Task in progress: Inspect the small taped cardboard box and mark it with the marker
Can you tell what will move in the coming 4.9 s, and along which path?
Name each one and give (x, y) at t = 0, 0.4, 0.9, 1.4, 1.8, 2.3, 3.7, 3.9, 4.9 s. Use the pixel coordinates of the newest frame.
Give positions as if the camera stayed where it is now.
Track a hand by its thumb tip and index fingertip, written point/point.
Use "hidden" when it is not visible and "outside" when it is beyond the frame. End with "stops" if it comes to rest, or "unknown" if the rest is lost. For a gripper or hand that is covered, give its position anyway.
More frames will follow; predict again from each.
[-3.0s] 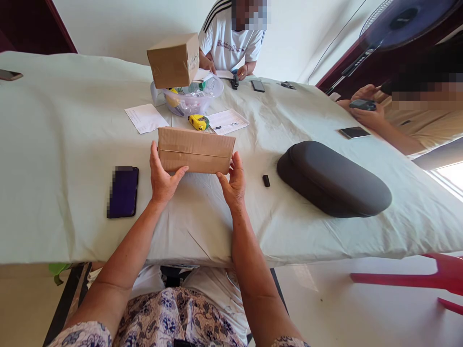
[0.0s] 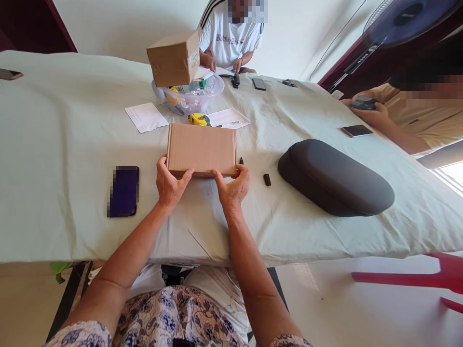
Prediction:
small taped cardboard box: (202, 150) (200, 151) (199, 153) (191, 159) (194, 161) (199, 162) (196, 155) stops
left hand: (191, 168)/(167, 157) (198, 172)/(164, 156) (172, 161)/(167, 156) (151, 154)/(156, 152) (172, 159)/(160, 144) (182, 164)/(182, 154) (191, 173)/(183, 155) (190, 175)/(183, 155) (176, 184)/(172, 150)
right hand: (214, 169)/(234, 167) (208, 170)/(231, 167) (235, 166)/(231, 166) (219, 170)/(226, 156) (219, 172)/(230, 159) (229, 166)/(231, 174) (221, 170)/(219, 164) (219, 172)/(217, 163) (211, 185)/(211, 162)

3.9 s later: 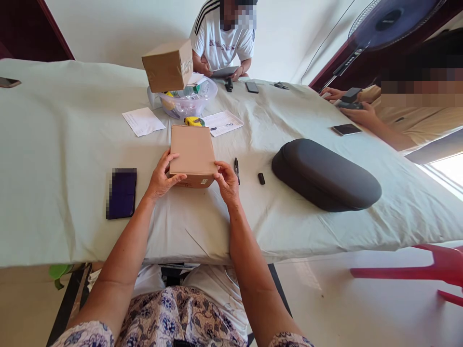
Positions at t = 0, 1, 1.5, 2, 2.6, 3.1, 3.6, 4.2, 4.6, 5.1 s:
left hand: (186, 176)/(179, 157) (173, 185)/(169, 152) (172, 181)/(173, 163) (182, 180)/(174, 159) (187, 175)/(170, 157) (183, 172)/(172, 155) (191, 173)/(174, 156) (182, 171)/(174, 151) (181, 167)/(177, 151) (177, 165)/(173, 157)
right hand: (214, 172)/(213, 164) (208, 185)/(207, 164) (208, 186)/(206, 163) (209, 184)/(205, 167) (200, 175)/(215, 158) (216, 169)/(216, 162) (207, 172)/(216, 159) (215, 172)/(217, 163) (219, 172)/(221, 163) (216, 173)/(220, 163)

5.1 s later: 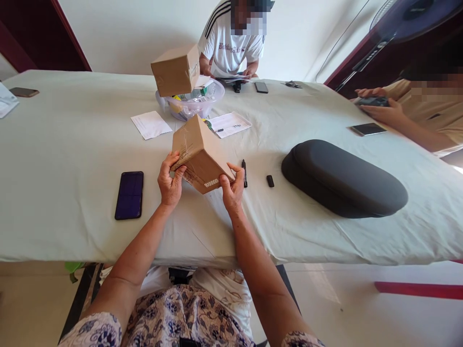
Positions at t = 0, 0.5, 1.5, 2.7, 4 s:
black marker: (245, 173) (245, 173) (242, 170) (204, 199) (241, 171)
left hand: (183, 167)/(179, 159) (184, 174)/(167, 148) (161, 163)/(194, 157) (170, 166)/(190, 162) (177, 168)/(174, 163)
right hand: (221, 175)/(226, 165) (217, 174)/(218, 167) (233, 176)/(233, 172) (193, 193)/(196, 189) (234, 172)/(237, 159)

